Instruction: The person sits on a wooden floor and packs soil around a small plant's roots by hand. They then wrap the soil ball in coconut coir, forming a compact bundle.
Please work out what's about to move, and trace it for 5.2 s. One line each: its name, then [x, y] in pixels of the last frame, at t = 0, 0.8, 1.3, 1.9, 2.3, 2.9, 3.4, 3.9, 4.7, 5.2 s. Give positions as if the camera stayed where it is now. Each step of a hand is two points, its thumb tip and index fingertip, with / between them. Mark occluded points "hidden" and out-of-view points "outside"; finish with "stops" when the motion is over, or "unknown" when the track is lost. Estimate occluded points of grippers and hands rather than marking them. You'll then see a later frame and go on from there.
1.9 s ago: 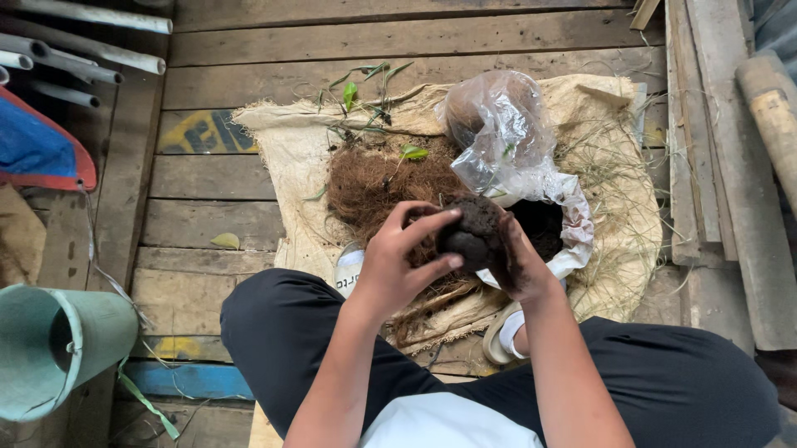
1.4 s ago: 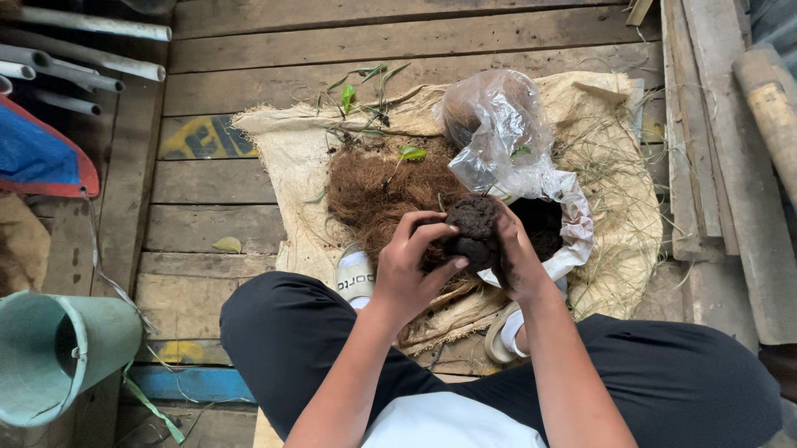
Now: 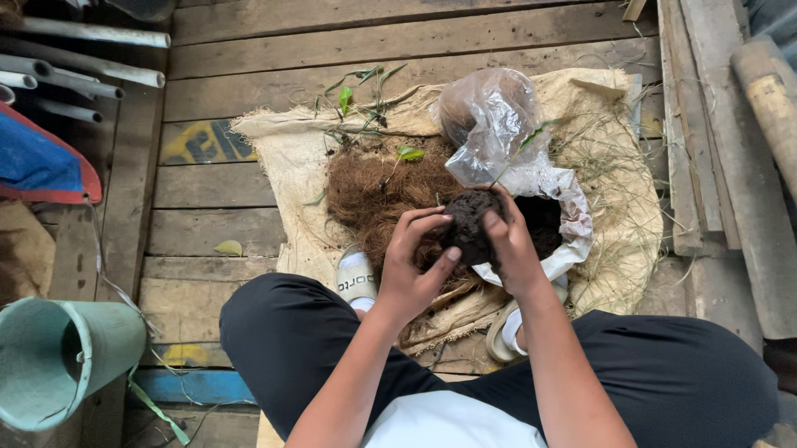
dark soil ball with seedling: [472, 224] [480, 223] [479, 224] [471, 217] [474, 221] [481, 226] [480, 219] [486, 227] [471, 240] [449, 251]
left hand: [459, 250]/[447, 218] [462, 249]/[448, 235] [453, 241]/[447, 226] [453, 230]/[442, 204] [467, 245]/[447, 208] [472, 247]/[469, 230] [483, 257]/[474, 220] [470, 260]/[462, 216] [452, 252]/[453, 222] [398, 217]/[451, 211]
right hand: [487, 214]/[474, 194] [496, 223]/[488, 189] [492, 225]/[482, 189] [505, 195]/[478, 185] [505, 196]/[472, 192] [503, 199]/[483, 197] [497, 199]/[490, 193] [506, 206]/[497, 191] [482, 223]/[477, 208] [478, 237]/[464, 205]

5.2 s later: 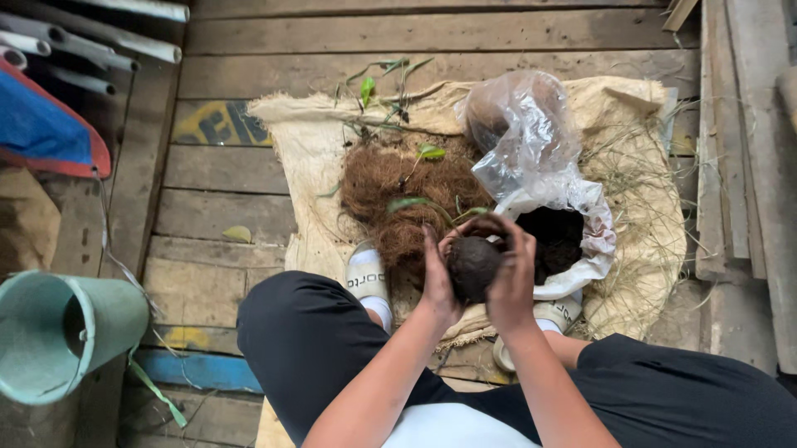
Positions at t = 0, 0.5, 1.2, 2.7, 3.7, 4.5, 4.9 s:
dark soil ball with seedling: [474, 266] [466, 263] [475, 264] [468, 245] [440, 248] [485, 242] [478, 239]
left hand: [422, 225]/[477, 220] [427, 221]/[475, 236] [433, 219]/[474, 230] [460, 241]/[458, 220] [440, 240]/[428, 222] [501, 263]/[472, 217] [461, 240]/[468, 215]
right hand: [512, 259]/[495, 218] [490, 264]/[497, 214] [538, 221]/[520, 203] [486, 245]/[479, 214] [467, 249]/[490, 212] [525, 223]/[492, 204] [516, 226]/[482, 202]

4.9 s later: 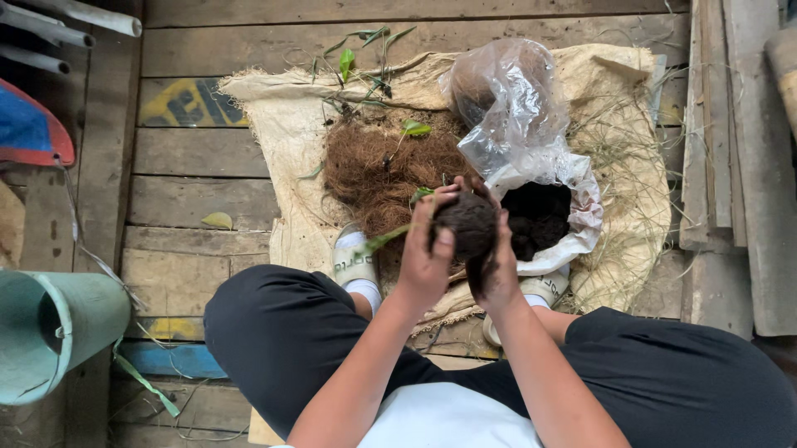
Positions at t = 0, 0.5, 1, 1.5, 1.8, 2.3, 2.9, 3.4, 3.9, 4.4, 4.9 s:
dark soil ball with seedling: [466, 225] [465, 238] [436, 240] [448, 221] [477, 220] [461, 241] [561, 217] [559, 207] [526, 208] [532, 213] [519, 210]
clump of brown coconut coir: [387, 213] [387, 213] [387, 213] [387, 213] [387, 213] [387, 213] [387, 213] [387, 213] [422, 181] [423, 177] [423, 187]
left hand: [448, 227]/[456, 199] [449, 225]/[459, 206] [377, 210]/[424, 186] [394, 198]/[436, 189] [402, 206]/[430, 180] [416, 219]/[434, 173] [401, 165]/[398, 157] [408, 235]/[395, 200] [405, 233]/[399, 201] [393, 198]/[386, 191] [388, 185]/[379, 182]
right hand: [505, 211]/[471, 184] [521, 211]/[487, 181] [444, 248]/[442, 218] [476, 224]/[476, 199] [511, 214]/[495, 194] [476, 224]/[471, 192] [575, 199]/[587, 199] [551, 194]/[573, 192] [508, 207]/[533, 196] [513, 207]/[541, 198] [507, 204]/[526, 194]

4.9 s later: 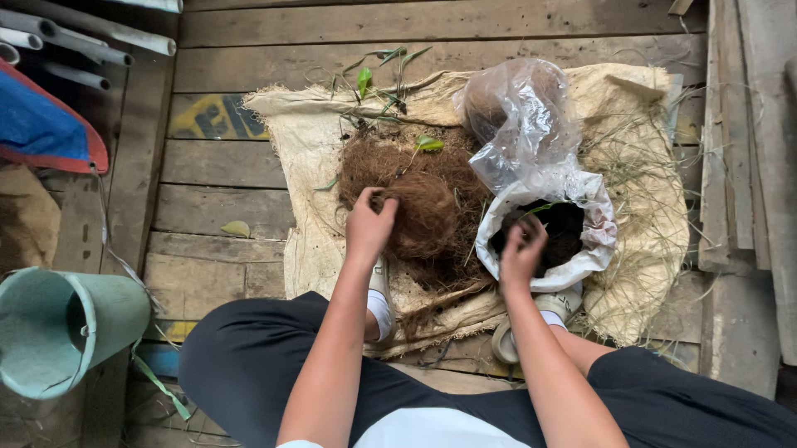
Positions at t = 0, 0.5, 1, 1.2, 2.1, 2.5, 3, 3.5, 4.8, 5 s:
clump of brown coconut coir: [420, 212] [480, 285] [448, 269] [455, 239] [456, 197] [461, 213] [457, 194] [457, 212] [473, 228] [477, 224]
left hand: [392, 202]/[385, 199] [460, 257]/[405, 152] [429, 231]/[427, 194] [439, 233]/[440, 173] [437, 214]/[426, 170] [461, 238]/[464, 174] [454, 212]/[426, 156] [467, 237]/[454, 184] [429, 203]/[439, 185] [419, 202]/[425, 189]
right hand: [513, 223]/[533, 213] [488, 218]/[507, 165] [492, 236]/[515, 185] [500, 225]/[520, 178] [468, 238]/[522, 169] [485, 235]/[504, 173] [481, 229]/[521, 172] [482, 233]/[509, 206] [525, 211]/[529, 210] [539, 202]/[545, 208]

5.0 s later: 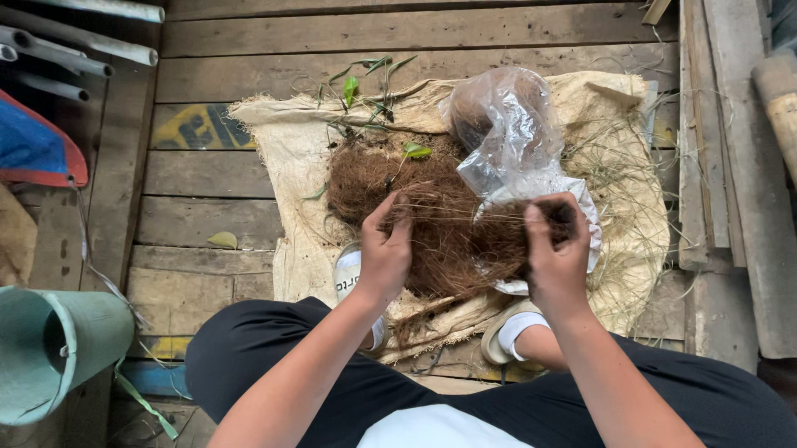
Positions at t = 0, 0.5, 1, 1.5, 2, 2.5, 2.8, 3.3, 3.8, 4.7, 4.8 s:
clump of brown coconut coir: [471, 234] [480, 231] [473, 202] [479, 209] stops
left hand: [410, 210]/[416, 197] [405, 200]/[414, 185] [440, 221]/[406, 166] [448, 221]/[444, 193] [459, 234]/[446, 197] [466, 243]/[447, 200] [466, 238]/[448, 202] [467, 242]/[450, 201] [464, 234]/[444, 204] [458, 229]/[441, 198] [461, 236]/[453, 205]
right hand: [528, 209]/[533, 215] [562, 206]/[548, 198] [504, 227]/[541, 181] [496, 228]/[516, 192] [500, 216]/[503, 201] [497, 229]/[507, 195] [500, 220]/[518, 194] [495, 221]/[517, 191] [503, 232]/[509, 178] [500, 224]/[517, 186] [494, 222]/[514, 184]

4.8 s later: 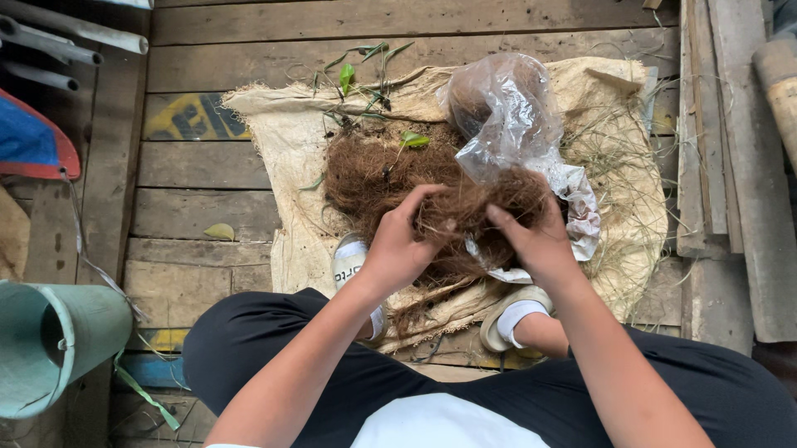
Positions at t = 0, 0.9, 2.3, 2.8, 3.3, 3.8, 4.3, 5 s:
clump of brown coconut coir: [481, 205] [463, 230] [459, 238] [457, 255] [472, 208] [468, 200] [458, 191] [455, 191]
left hand: [462, 228]/[454, 197] [444, 251]/[446, 189] [434, 251]/[449, 214] [442, 267]/[454, 219] [464, 271]/[473, 230] [467, 232]/[445, 230] [451, 219]/[434, 174] [434, 196]/[423, 167]
right hand: [495, 213]/[515, 175] [471, 246]/[472, 206] [473, 239]/[474, 217] [466, 255]/[461, 223] [490, 210]/[508, 205] [508, 204]/[522, 188] [488, 211]/[510, 196] [480, 215]/[510, 161]

